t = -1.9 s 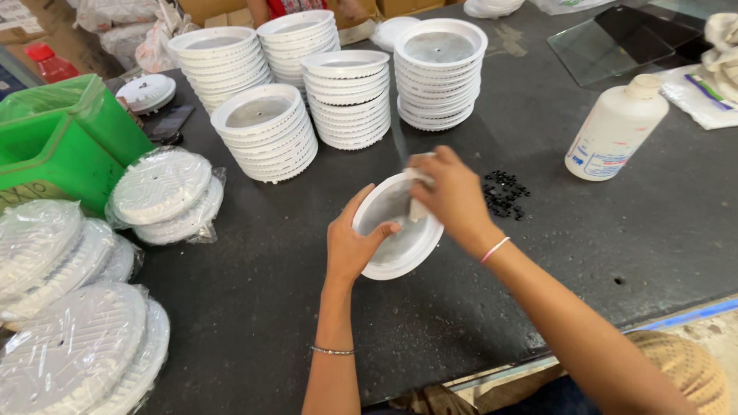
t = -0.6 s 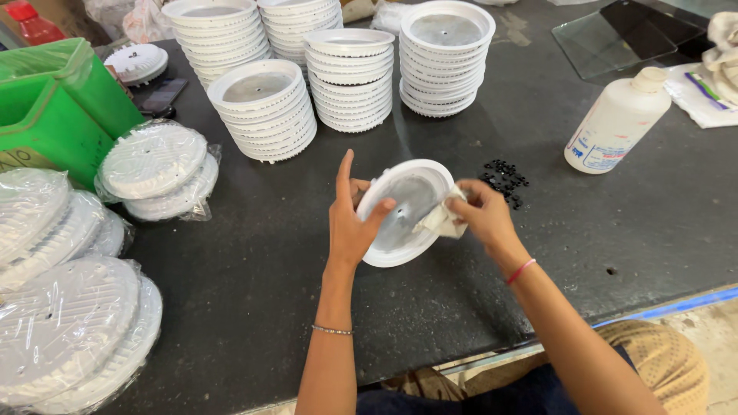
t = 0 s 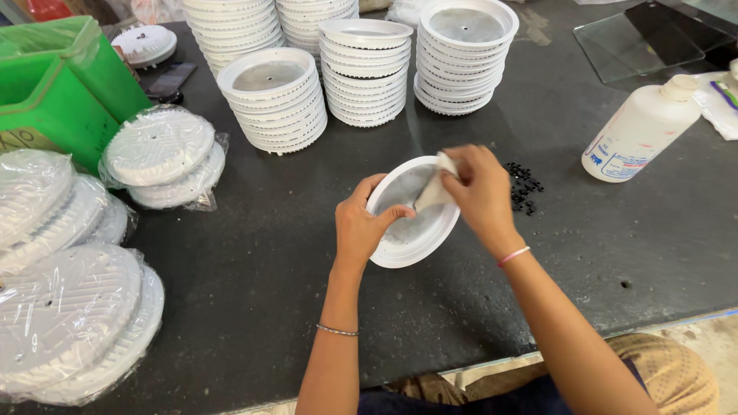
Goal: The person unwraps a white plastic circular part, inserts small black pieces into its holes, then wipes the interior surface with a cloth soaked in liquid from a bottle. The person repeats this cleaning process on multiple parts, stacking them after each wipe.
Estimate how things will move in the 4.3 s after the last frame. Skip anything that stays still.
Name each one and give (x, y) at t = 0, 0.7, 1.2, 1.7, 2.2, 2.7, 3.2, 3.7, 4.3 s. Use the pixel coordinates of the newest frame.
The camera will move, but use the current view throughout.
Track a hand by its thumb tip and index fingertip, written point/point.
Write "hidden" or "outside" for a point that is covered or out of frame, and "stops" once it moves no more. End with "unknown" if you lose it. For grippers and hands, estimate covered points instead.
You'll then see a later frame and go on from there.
white plastic round housing: (413, 212) (359, 192) (348, 185) (370, 189) (375, 187) (374, 189) (372, 188) (359, 194) (360, 192)
off-white wiping cloth: (436, 186) (515, 158) (447, 182) (429, 196) (436, 194) (439, 186) (439, 184) (439, 194) (417, 191)
left hand: (414, 209)/(388, 179) (313, 182)/(322, 185) (290, 186)/(310, 180) (301, 184)/(329, 176) (285, 186)/(333, 174) (305, 179)/(340, 168) (308, 182)/(342, 176) (309, 184)/(318, 178) (311, 183)/(315, 174)
right hand: (444, 174)/(448, 154) (539, 149)/(541, 152) (460, 164)/(461, 154) (435, 184)/(431, 174) (444, 184)/(437, 173) (446, 179)/(439, 169) (448, 174)/(438, 165) (438, 182)/(438, 171) (417, 201)/(413, 192)

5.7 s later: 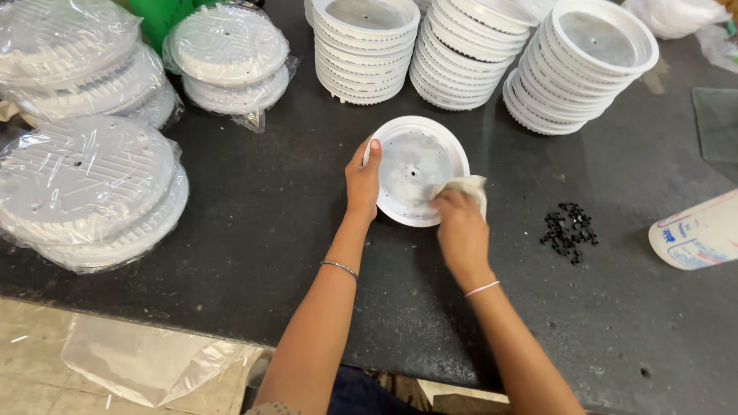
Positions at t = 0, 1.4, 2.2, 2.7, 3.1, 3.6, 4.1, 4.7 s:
off-white wiping cloth: (467, 190) (471, 200) (471, 199) (461, 224) (504, 209) (495, 212) (730, 202) outside
right hand: (449, 208)/(435, 201) (479, 210)/(471, 196) (478, 207)/(473, 194) (469, 222)/(462, 209) (520, 201)/(521, 190) (503, 199)/(505, 191) outside outside

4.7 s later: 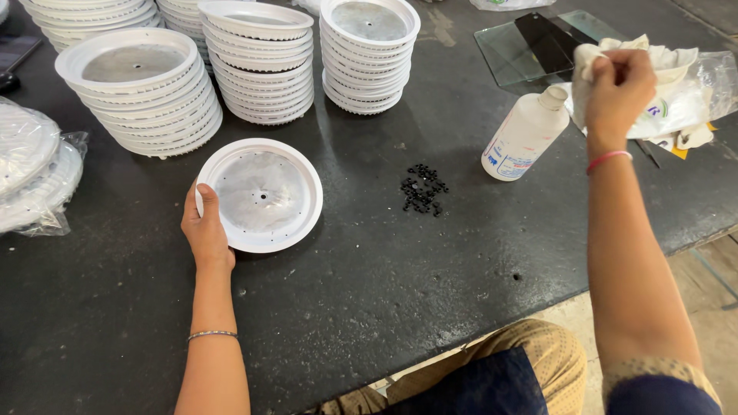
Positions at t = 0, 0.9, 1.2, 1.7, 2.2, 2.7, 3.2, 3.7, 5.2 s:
off-white wiping cloth: (588, 69) (595, 107) (597, 118) (580, 148) (546, 80) (445, 116) (362, 184) (330, 190) (322, 186)
white plastic bottle with printed label: (525, 135) (513, 139) (528, 101) (540, 99) (494, 144) (460, 154) stops
left hand: (204, 185)/(208, 174) (212, 179)/(216, 169) (214, 178)/(214, 169) (210, 181)/(213, 170) (211, 182)/(213, 172) (218, 180)/(218, 172) (216, 182)/(218, 173) (214, 182)/(218, 173) (216, 186)/(221, 182)
right hand: (600, 59)/(605, 56) (534, 110)/(539, 96) (596, 84)/(592, 75) (593, 115)/(599, 106) (544, 95)/(556, 90) (468, 102)/(458, 101) (374, 170)/(378, 170) (334, 195)/(335, 187) (334, 196)/(331, 189)

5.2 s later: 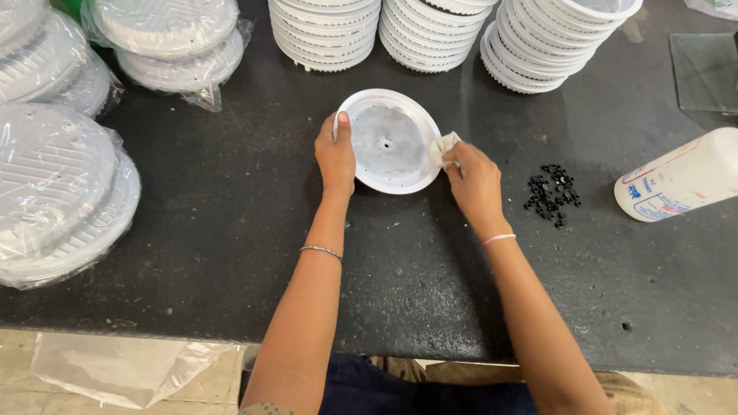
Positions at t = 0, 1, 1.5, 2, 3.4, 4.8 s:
white plastic round housing: (387, 142) (392, 145) (390, 142) (390, 141) (395, 138) (433, 134)
off-white wiping cloth: (444, 151) (445, 148) (503, 153) (525, 158) (469, 171) (482, 143)
left hand: (342, 114)/(344, 112) (346, 116)/(347, 116) (339, 113)/(344, 108) (337, 111)/(344, 100) (343, 111)/(347, 99) (341, 109)/(382, 99)
right hand: (451, 165)/(453, 157) (453, 159)/(453, 150) (518, 145)/(527, 142) (543, 156)/(551, 158) (473, 168)/(479, 162) (530, 150)/(468, 130)

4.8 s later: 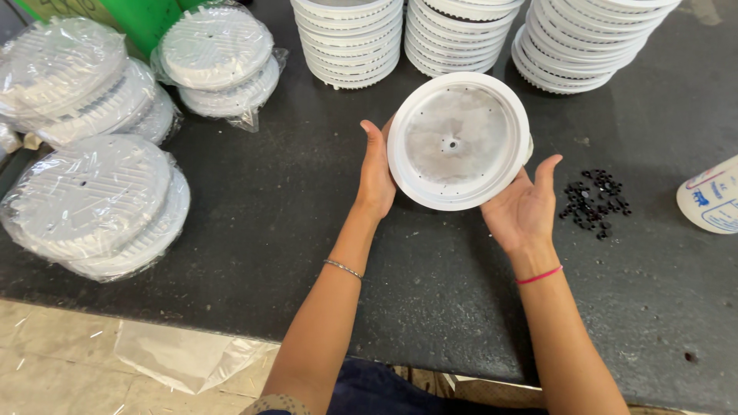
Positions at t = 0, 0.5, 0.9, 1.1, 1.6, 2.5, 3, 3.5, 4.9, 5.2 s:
white plastic round housing: (458, 142) (457, 193) (427, 201) (426, 202) (425, 203) (451, 196) (452, 195) (438, 202) (441, 197) (443, 197)
left hand: (363, 123)/(407, 110) (388, 124)/(424, 123) (404, 150)/(416, 136) (404, 157)/(411, 143) (400, 148)/(412, 146) (419, 138)/(432, 134) (422, 135)/(436, 132) (412, 146)/(424, 143) (413, 141)/(430, 132) (413, 141)/(430, 132)
right hand: (563, 154)/(496, 136) (567, 154)/(507, 139) (512, 162)/(472, 150) (511, 161)/(508, 145) (575, 187)/(577, 176) unknown

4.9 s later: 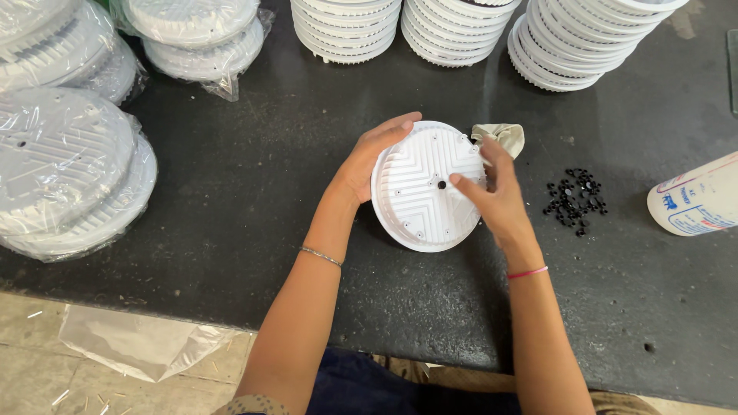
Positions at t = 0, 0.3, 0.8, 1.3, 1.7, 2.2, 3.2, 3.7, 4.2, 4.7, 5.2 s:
white plastic round housing: (429, 186) (430, 186) (430, 185) (430, 171) (462, 156) (439, 143) outside outside stops
plastic-wrapped white round housing: (48, 156) (48, 156) (48, 156) (48, 156) (48, 156) (48, 156) (48, 156) (48, 156) (54, 135) (51, 130) (190, 118)
left hand: (407, 125)/(422, 117) (407, 124)/(423, 118) (407, 121)/(421, 111) (419, 138)/(405, 93) (385, 106)/(371, 68) (363, 100)/(390, 118) outside outside outside outside (144, 75)/(111, 57)
right hand: (453, 178)/(483, 139) (444, 187)/(478, 140) (444, 187)/(480, 137) (500, 149)/(481, 141) (587, 150)/(529, 155) (582, 146)/(540, 116) (431, 162)/(421, 157) (438, 151)/(427, 149) (432, 146)/(422, 147) (434, 146)/(423, 147) (424, 157)/(419, 148)

